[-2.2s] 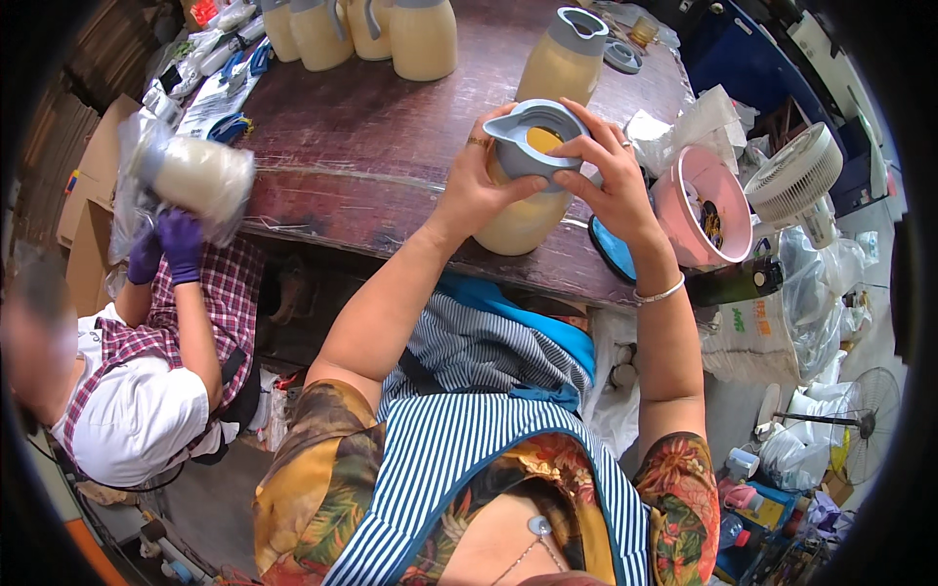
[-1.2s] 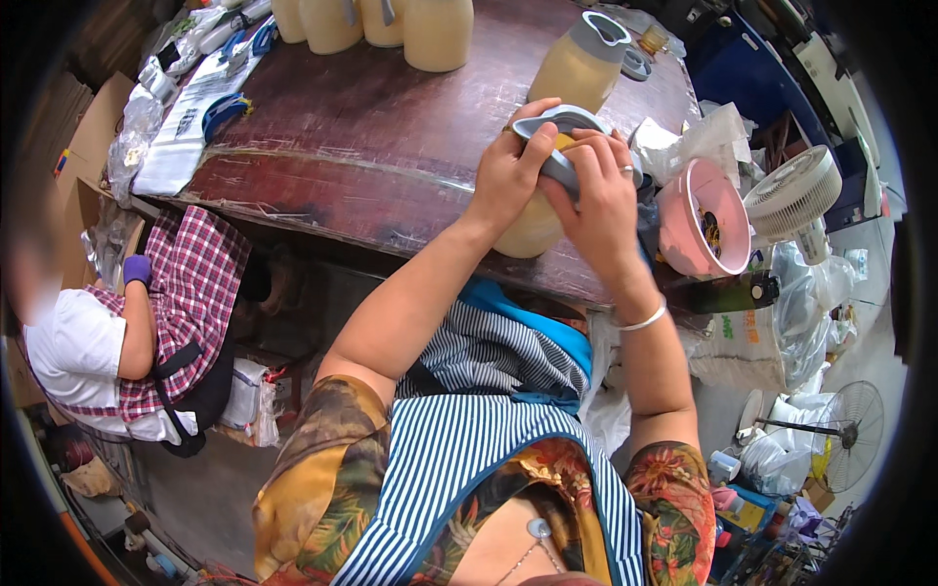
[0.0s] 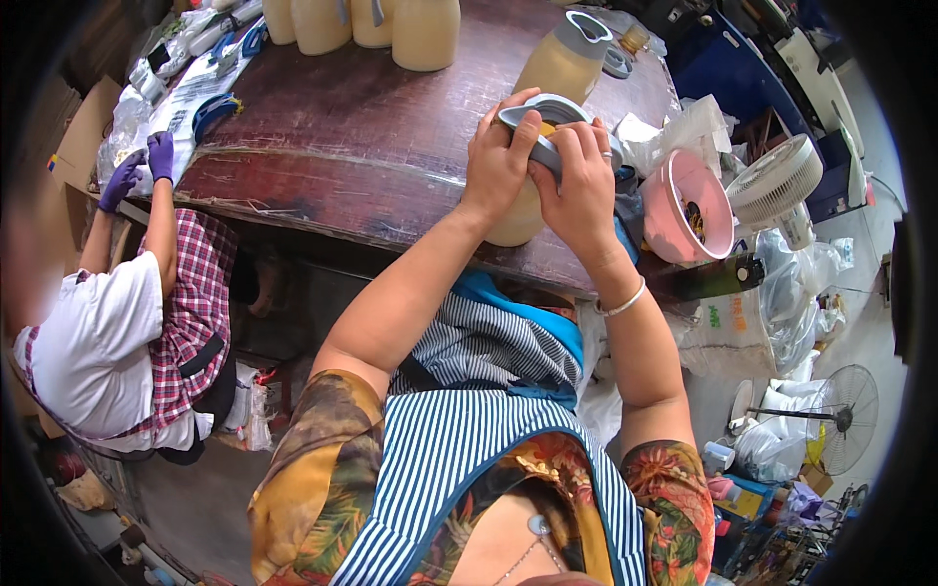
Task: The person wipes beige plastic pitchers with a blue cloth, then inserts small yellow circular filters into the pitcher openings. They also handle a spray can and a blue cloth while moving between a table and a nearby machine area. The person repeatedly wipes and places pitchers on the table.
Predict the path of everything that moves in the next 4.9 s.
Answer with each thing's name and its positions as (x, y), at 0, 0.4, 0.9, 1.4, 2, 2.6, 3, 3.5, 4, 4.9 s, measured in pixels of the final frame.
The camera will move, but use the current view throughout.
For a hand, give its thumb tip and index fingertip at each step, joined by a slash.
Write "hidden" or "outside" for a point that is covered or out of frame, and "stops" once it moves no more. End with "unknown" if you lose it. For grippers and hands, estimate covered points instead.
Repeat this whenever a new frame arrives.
blue cloth with black trim: (626, 223) (626, 223) (626, 223) (597, 210) (639, 195) outside hidden hidden outside outside
left hand: (536, 114)/(537, 97) (528, 115)/(531, 96) (492, 134)/(481, 103) (424, 220)/(424, 189) (425, 263)/(424, 221) (292, 359)/(276, 342) (123, 463)/(131, 407) outside outside outside
right hand: (538, 162)/(550, 139) (535, 170)/(546, 141) (555, 217)/(553, 182) (614, 205)/(618, 197) (690, 172)/(682, 179) outside unknown

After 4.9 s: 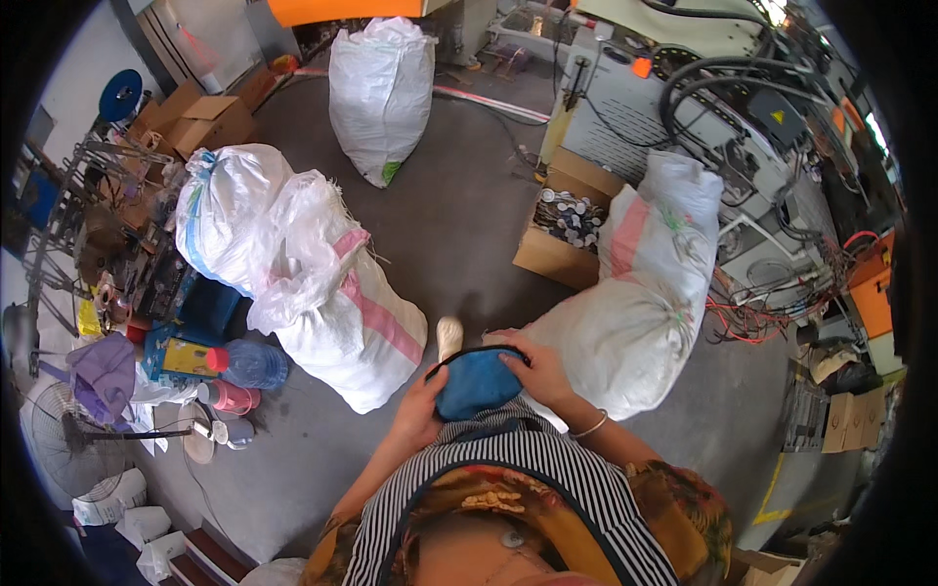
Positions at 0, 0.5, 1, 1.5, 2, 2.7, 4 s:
blue cloth with black trim: (478, 381) (427, 122) (466, 32) (492, 7) outside outside (575, 33)
left hand: (442, 365)/(454, 361) (434, 130)/(430, 130) (469, 36)/(469, 38) (491, 2)/(490, 5) outside outside (574, 28)/(573, 32)
right hand: (499, 360)/(500, 350) (433, 116)/(428, 108) (473, 35)/(476, 35) outside (549, 18)/(547, 20) (591, 49)/(590, 49) (595, 52)/(596, 53)

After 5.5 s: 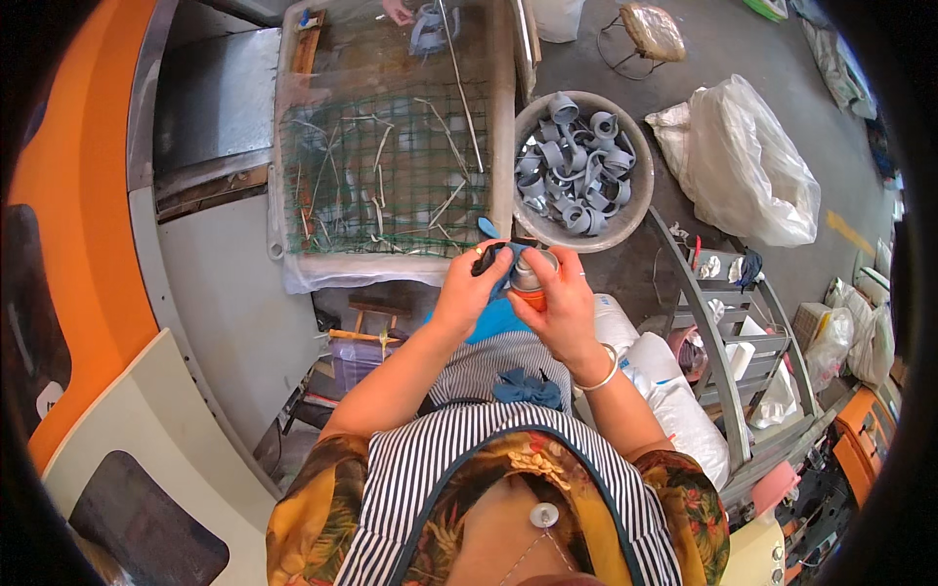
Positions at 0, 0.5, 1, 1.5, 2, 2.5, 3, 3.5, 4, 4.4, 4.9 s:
blue cloth with black trim: (495, 261) (506, 255) (491, 251) (515, 269) (510, 261) (500, 233) (531, 235) (530, 252) stops
orange spray can: (528, 284) (536, 289) (532, 308) (534, 324) (555, 292) (536, 286) (534, 267) hidden hidden hidden hidden
left hand: (508, 252)/(521, 247) (491, 234)/(510, 227) (496, 226)/(499, 211) (524, 276)/(541, 248) (508, 224)/(516, 215) (511, 218)/(516, 205) (519, 237)/(534, 227) (531, 247)/(530, 247) (534, 247)/(535, 249) (539, 248)/(535, 249) (541, 250)/(540, 248)
right hand: (512, 302)/(526, 250) (513, 309)/(527, 261) (515, 340)/(514, 288) (519, 347)/(515, 303) (532, 304)/(550, 258) (516, 301)/(529, 258) (515, 275)/(526, 237) (526, 281)/(536, 251) (529, 281)/(539, 251) stops

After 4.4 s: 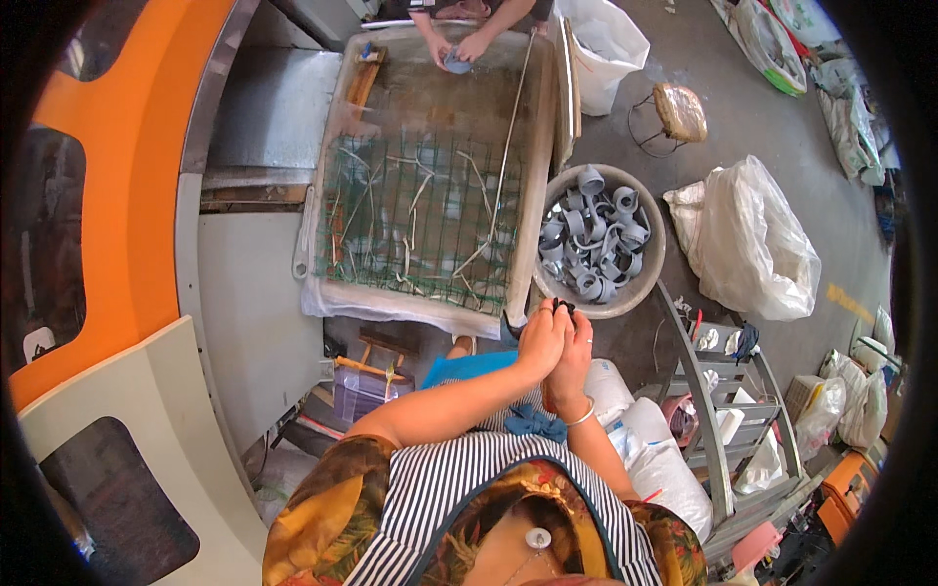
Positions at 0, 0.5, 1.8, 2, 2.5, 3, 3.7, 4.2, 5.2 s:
blue cloth with black trim: (557, 309) (552, 312) (431, 412) (436, 412) (426, 389) (444, 348) (360, 472) (346, 540) outside
left hand: (561, 307)/(556, 308) (560, 309)/(559, 308) (418, 427)/(415, 424) (424, 428)/(420, 426) (421, 406)/(416, 404) (429, 368)/(412, 361) (357, 483)/(327, 462) (349, 543)/(345, 537) outside
right hand: (551, 336)/(564, 311) (543, 339)/(564, 313) (595, 137)/(602, 128) (593, 144)/(602, 135) (601, 168)/(610, 153) (546, 312)/(529, 297) (360, 467)/(358, 457) (343, 544)/(337, 537) outside

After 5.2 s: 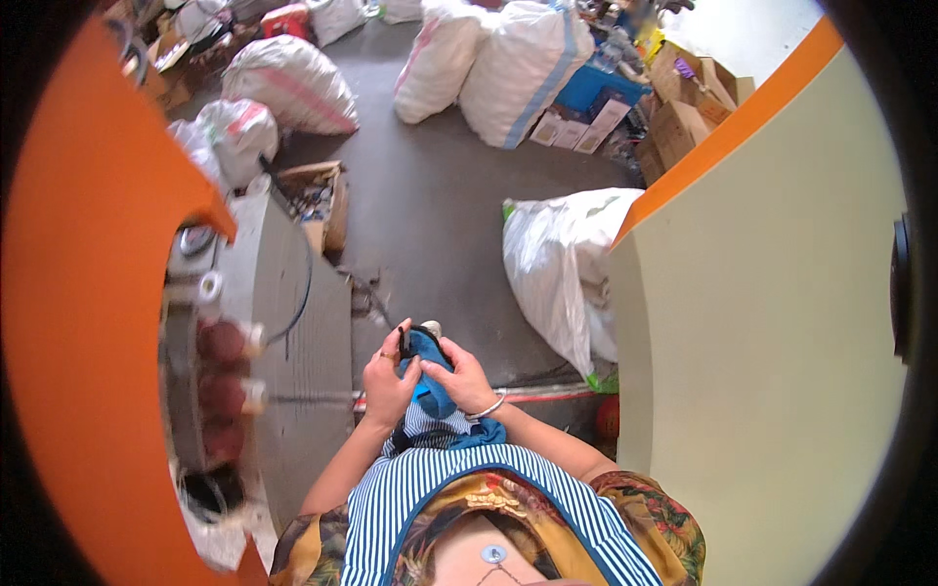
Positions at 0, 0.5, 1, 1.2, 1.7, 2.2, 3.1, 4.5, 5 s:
blue cloth with black trim: (425, 363) (491, 142) (405, 41) (372, 31) outside (326, 11) (260, 8) outside outside
left hand: (417, 359)/(404, 322) (487, 132)/(485, 108) (388, 33)/(406, 37) (355, 40)/(353, 47) outside (268, 37)/(260, 45) (213, 30)/(210, 34) outside outside
right hand: (422, 365)/(423, 354) (491, 133)/(490, 134) (403, 40)/(401, 43) (368, 20)/(365, 24) outside (321, 9)/(322, 9) (258, 6)/(258, 8) outside outside

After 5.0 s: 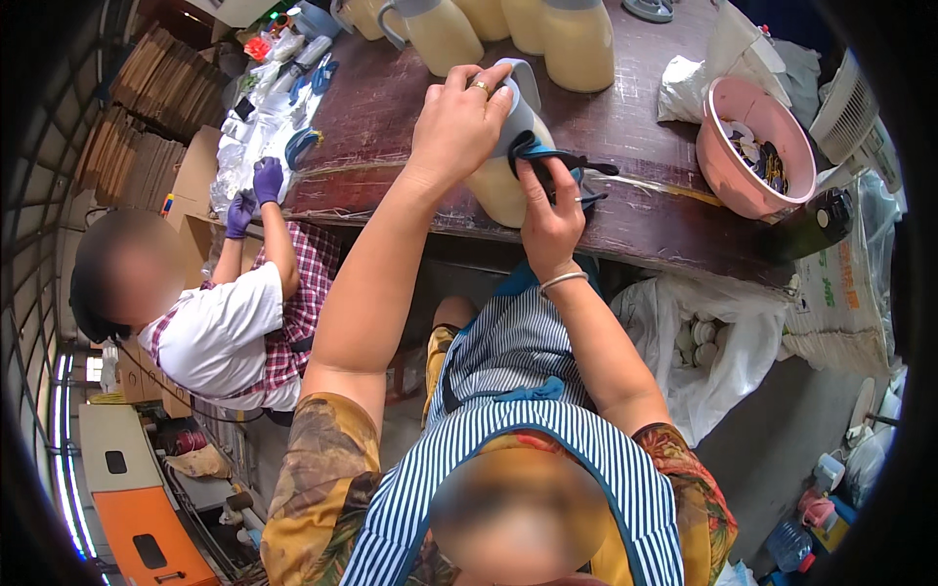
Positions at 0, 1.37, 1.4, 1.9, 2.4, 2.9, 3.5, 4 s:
beige pitcher with grey top and handle: (501, 154) (490, 178) (492, 177) (484, 167) (470, 166) stops
beige pitcher with grey top and handle: (577, 41) (577, 41) (577, 41) (577, 41) (557, 33) (515, 94) (512, 95) (504, 104)
blue cloth with black trim: (545, 168) (575, 166) (566, 161) (549, 157) (621, 209) (622, 164) (584, 89) (583, 149)
left hand: (509, 96)/(505, 69) (489, 143)/(490, 120) (491, 144)/(492, 121) (489, 154)/(493, 128) outside (515, 70)/(533, 55) (522, 68)/(538, 54) (499, 78)/(518, 62)
right hand: (531, 188)/(518, 159) (578, 185)/(576, 148) (569, 185)/(567, 146) (539, 194)/(543, 149) (639, 177)/(644, 168) (633, 132)/(641, 133) (576, 114)/(579, 77) (590, 164)/(592, 131)

